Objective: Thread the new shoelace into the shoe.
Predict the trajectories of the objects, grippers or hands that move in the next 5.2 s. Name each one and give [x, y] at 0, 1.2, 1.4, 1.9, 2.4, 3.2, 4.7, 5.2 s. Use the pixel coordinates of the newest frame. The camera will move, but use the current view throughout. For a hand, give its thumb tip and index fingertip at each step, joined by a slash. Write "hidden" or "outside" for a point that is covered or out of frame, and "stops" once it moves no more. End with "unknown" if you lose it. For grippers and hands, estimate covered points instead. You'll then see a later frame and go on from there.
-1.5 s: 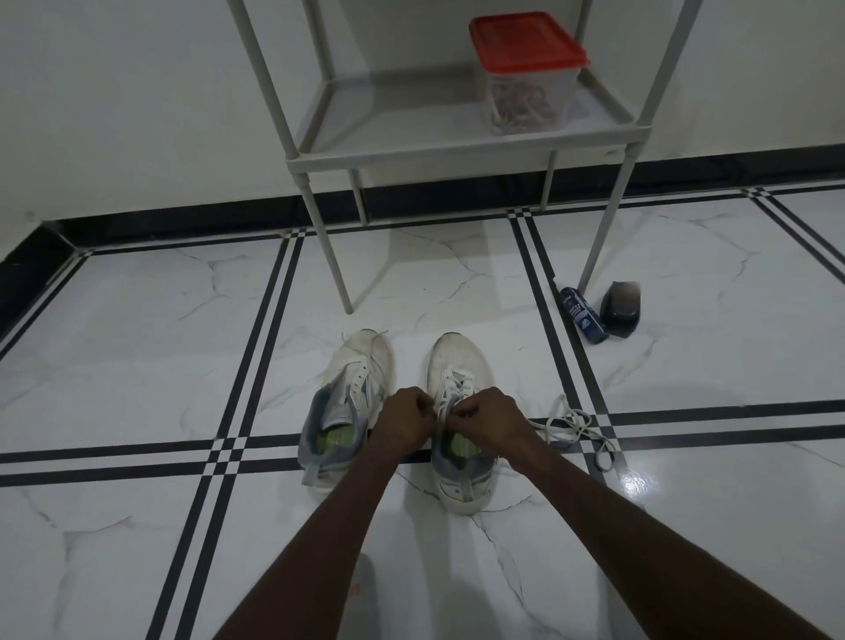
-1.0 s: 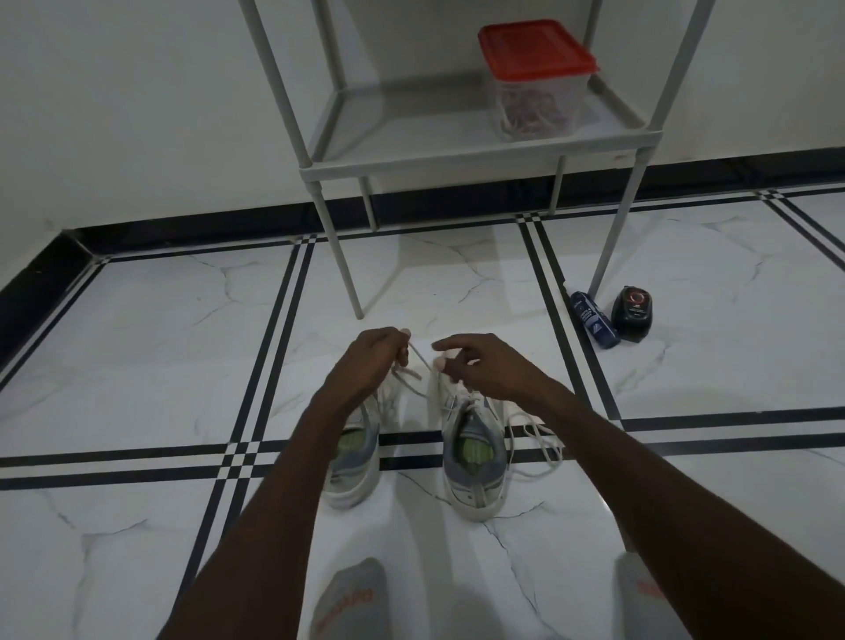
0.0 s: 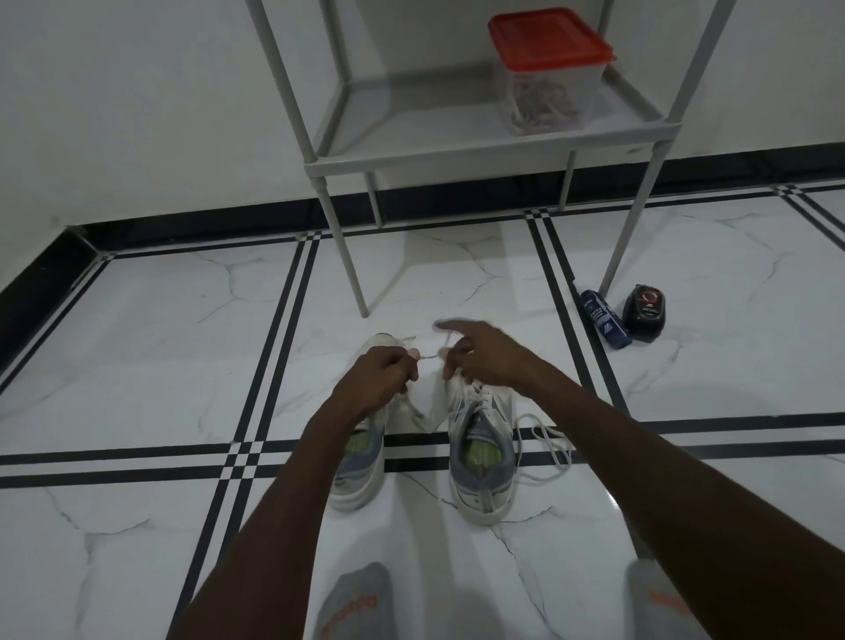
white shoelace: [440, 363] [477, 398] [481, 398] [492, 402] [492, 404] [487, 397] [506, 395] [502, 414]
left hand: [414, 351]/[414, 380] [466, 404]/[467, 405] [473, 407]/[475, 407] [488, 413]/[486, 413] [491, 406]/[482, 411] [476, 408]/[471, 401] [491, 428]/[487, 444] [485, 424]/[485, 440]
right hand: [443, 353]/[435, 333] [489, 419]/[492, 419] [489, 408]/[498, 423] [508, 416]/[501, 422] [497, 414]/[496, 413] [502, 413]/[491, 412] [550, 384]/[554, 391] [526, 407]/[525, 406]

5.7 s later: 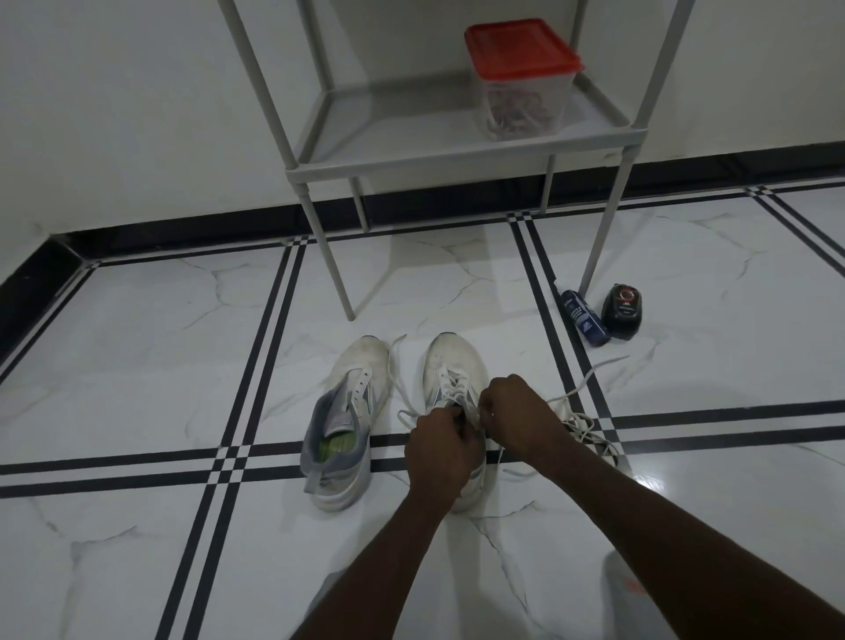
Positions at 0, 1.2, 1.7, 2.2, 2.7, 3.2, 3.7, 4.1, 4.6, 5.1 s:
white shoelace: [469, 397] [453, 393] [439, 374] [448, 380] [448, 369] [446, 377] [454, 397] [456, 396] [457, 400] [451, 368]
left hand: [467, 422]/[468, 434] [433, 387]/[435, 405] [438, 330]/[448, 338] [434, 357]/[446, 376] [435, 341]/[416, 333] [432, 356]/[434, 384] [391, 388]/[409, 400] [443, 386]/[438, 412] [435, 388]/[427, 411] [422, 316]/[439, 324]
right hand: [488, 410]/[491, 420] [468, 383]/[466, 389] [441, 374]/[432, 377] [454, 387]/[456, 384] [459, 362]/[465, 362] [448, 365]/[460, 365] [494, 386]/[500, 393] [467, 399]/[475, 405] [478, 405]/[487, 413] [461, 308]/[451, 315]

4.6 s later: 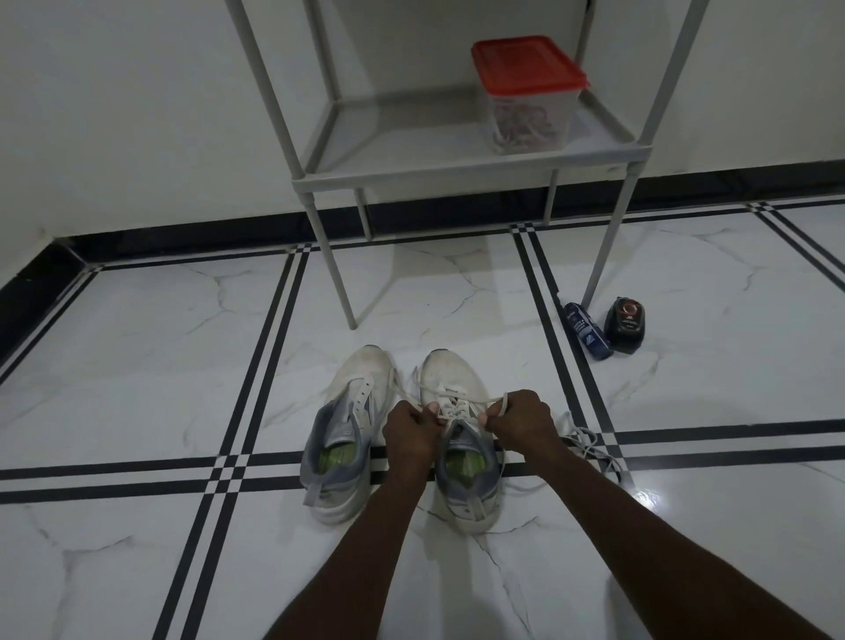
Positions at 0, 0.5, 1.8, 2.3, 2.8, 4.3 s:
white shoelace: [459, 412] [454, 380] [445, 269] [450, 262] [450, 266] [455, 406]
left hand: [437, 399]/[428, 422] [425, 327]/[442, 335] [418, 128]/[427, 119] [433, 105]/[437, 99] [436, 109]/[436, 98] [433, 414]/[432, 423]
right hand: [480, 417]/[489, 425] [465, 320]/[455, 326] [436, 138]/[434, 141] [445, 115]/[437, 121] [443, 110]/[438, 123] [478, 418]/[487, 428]

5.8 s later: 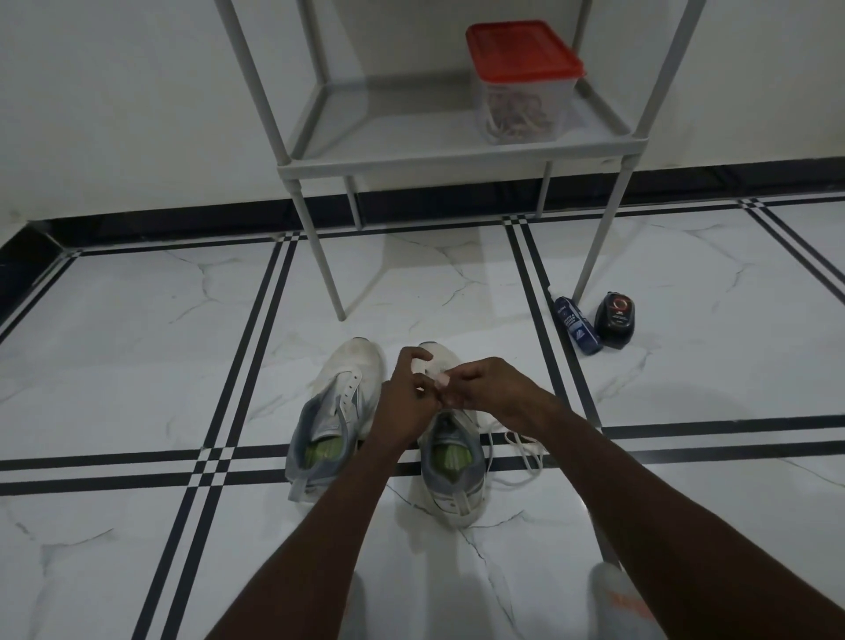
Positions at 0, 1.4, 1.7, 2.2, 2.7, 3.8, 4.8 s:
white shoelace: [441, 388] [445, 398] [447, 402] [448, 407] [445, 408] stops
left hand: [438, 381]/[431, 360] [406, 397]/[412, 399] [411, 389]/[408, 393] [390, 406]/[397, 409] [377, 410]/[390, 409] [432, 409]/[439, 396] [402, 428]/[411, 418]
right hand: [441, 383]/[439, 388] [480, 392]/[498, 397] [496, 394]/[504, 392] [507, 402]/[511, 401] [527, 398]/[517, 404] [459, 406]/[460, 406] [474, 408]/[475, 412]

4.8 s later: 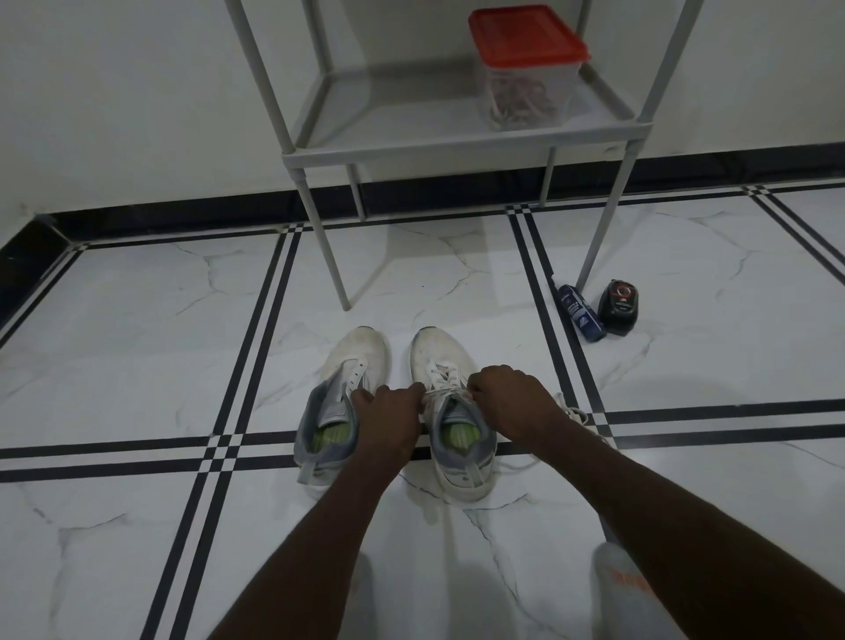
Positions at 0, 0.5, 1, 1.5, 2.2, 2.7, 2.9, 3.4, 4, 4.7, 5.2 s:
white sneaker with green insole: [454, 414] [454, 414] [457, 415] [460, 415] [536, 436] [517, 413] stops
white sneaker with green insole: [339, 408] [339, 408] [339, 408] [339, 408] [339, 408] [339, 408] [339, 408] [339, 408] [336, 416] [420, 435] [426, 437]
white shoelace: [446, 387] [447, 388] [454, 389] [455, 388] [516, 402] [526, 384] stops
white shoelace: [576, 420] [576, 420] [576, 420] [568, 413] [478, 357] [452, 369] [446, 370] [429, 395] [441, 396] [463, 414] [434, 384]
left hand: [408, 414]/[417, 404] [422, 386]/[418, 406] [454, 385]/[440, 387] [456, 388]/[449, 399] [522, 407]/[519, 402] [421, 352]/[411, 329] [411, 350]/[406, 356] [397, 345]/[394, 355] [343, 342]/[339, 351] [401, 399]/[396, 395] [402, 400]/[404, 389]
right hand: [478, 393]/[480, 398] [483, 393]/[484, 403] [510, 482]/[512, 408] [561, 402]/[560, 402] [474, 348]/[471, 338] [444, 348]/[441, 344] [432, 349]/[430, 346] [418, 348]/[414, 356] [438, 362]/[423, 358] [430, 381]/[426, 383] [431, 390]/[428, 389]

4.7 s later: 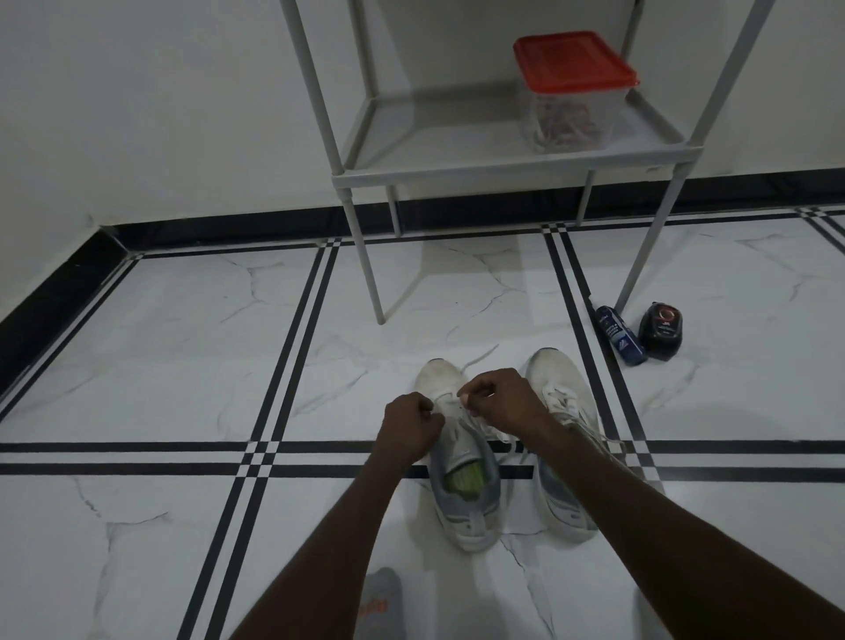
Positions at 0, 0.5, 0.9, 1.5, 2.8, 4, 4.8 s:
white sneaker with green insole: [459, 454] [465, 457] [469, 468] [470, 468] [469, 471] [463, 470] [459, 476]
white shoelace: [499, 434] [469, 402] [462, 410] [458, 410] [455, 417] [381, 404] [395, 402]
left hand: [435, 416]/[430, 411] [436, 416]/[437, 405] [442, 417]/[450, 407] [440, 419]/[453, 411] [450, 414]/[450, 418] [323, 383]/[305, 380] [404, 414]/[400, 394]
right hand: [466, 399]/[462, 401] [466, 408]/[463, 407] [467, 410]/[466, 416] [469, 411]/[470, 417] [474, 417]/[461, 425] [459, 419]/[454, 426] [457, 421]/[450, 423]

